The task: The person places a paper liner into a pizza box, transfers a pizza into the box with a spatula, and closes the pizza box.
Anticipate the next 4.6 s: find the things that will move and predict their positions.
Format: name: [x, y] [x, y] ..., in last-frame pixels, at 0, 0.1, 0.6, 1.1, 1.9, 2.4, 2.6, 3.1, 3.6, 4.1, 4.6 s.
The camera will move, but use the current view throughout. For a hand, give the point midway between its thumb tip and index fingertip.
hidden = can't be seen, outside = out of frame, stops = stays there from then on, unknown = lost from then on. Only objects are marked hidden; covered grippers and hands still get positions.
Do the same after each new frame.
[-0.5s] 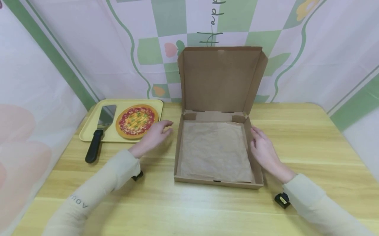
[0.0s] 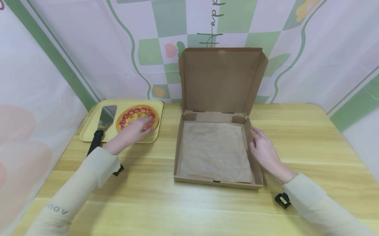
metal spatula with black handle: [99, 131] [99, 131] [99, 131] [99, 131] [99, 131] [102, 128] [101, 129] [101, 131] [97, 130] [86, 131] [80, 133]
left hand: [162, 125] [158, 125] [141, 121] [127, 116] [114, 124] [110, 132] [110, 135] [108, 136] [104, 135] [92, 137] unknown

